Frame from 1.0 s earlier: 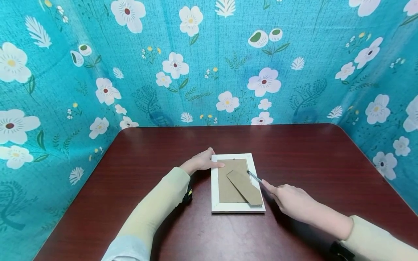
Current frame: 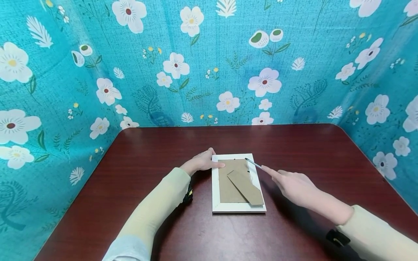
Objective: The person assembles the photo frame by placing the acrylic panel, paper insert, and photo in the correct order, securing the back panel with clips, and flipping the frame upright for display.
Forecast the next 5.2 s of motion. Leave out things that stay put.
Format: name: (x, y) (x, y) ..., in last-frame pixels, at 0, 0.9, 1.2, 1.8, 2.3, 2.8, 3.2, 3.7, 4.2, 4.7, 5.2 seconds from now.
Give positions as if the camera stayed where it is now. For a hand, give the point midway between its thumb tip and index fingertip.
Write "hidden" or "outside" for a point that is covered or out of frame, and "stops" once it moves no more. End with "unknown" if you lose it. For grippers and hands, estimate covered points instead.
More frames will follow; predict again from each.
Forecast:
black and yellow screwdriver: (270, 173) (262, 163) (258, 163) (259, 167) (259, 168) (259, 173) (259, 173) (260, 172) (259, 174) (264, 165) (263, 166)
right hand: (271, 175) (262, 163) (259, 165) (260, 169) (259, 169) (260, 172) (260, 173) (260, 173) (259, 174) (262, 166) (261, 166)

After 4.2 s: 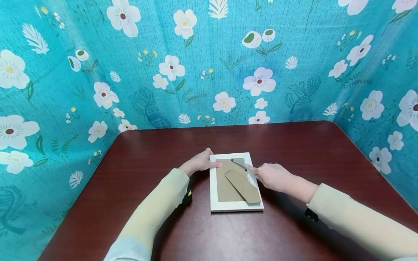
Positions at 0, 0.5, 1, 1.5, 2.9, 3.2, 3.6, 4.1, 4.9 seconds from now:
black and yellow screwdriver: (255, 172) (260, 163) (258, 164) (254, 172) (244, 180) (243, 178) (244, 181) (248, 183) (253, 183)
right hand: (256, 172) (258, 164) (257, 164) (253, 173) (243, 182) (242, 181) (244, 182) (247, 185) (252, 186)

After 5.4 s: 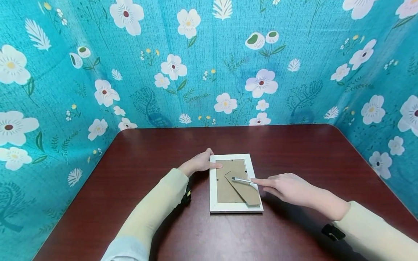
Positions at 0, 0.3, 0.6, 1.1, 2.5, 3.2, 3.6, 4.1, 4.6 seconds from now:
black and yellow screwdriver: (261, 184) (265, 190) (267, 199) (266, 198) (266, 196) (266, 194) (267, 188) (277, 171) (287, 169)
right hand: (263, 187) (268, 193) (269, 202) (269, 202) (269, 201) (267, 197) (268, 190) (278, 175) (288, 172)

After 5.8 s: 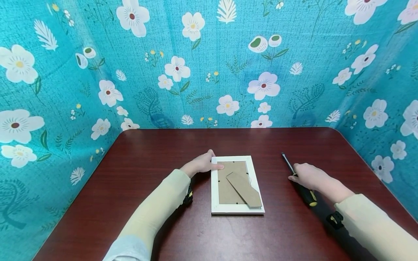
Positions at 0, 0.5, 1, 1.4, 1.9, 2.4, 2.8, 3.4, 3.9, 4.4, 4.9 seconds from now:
right hand: (297, 180) (298, 179) (297, 179) (298, 175) (281, 163) (262, 163) (256, 166) (251, 169) stops

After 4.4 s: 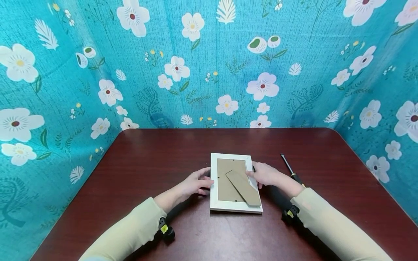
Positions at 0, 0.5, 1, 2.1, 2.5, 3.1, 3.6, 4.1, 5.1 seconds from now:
white photo frame: (233, 181) (234, 179) (234, 177) (230, 170) (229, 170) (230, 169) stops
left hand: (216, 176) (219, 176) (221, 174) (228, 163) (232, 163) (236, 166) (238, 167) (230, 159) (220, 166)
right hand: (251, 170) (252, 168) (251, 166) (247, 153) (240, 137) (231, 132) (234, 135) (241, 135) (252, 137)

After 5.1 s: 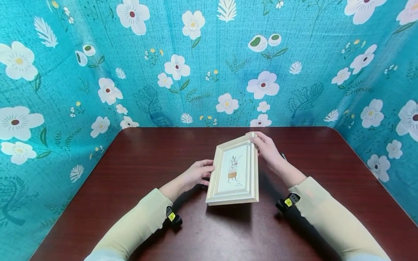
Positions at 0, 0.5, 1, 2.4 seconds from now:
right hand: (253, 136) (254, 145) (252, 155) (251, 163)

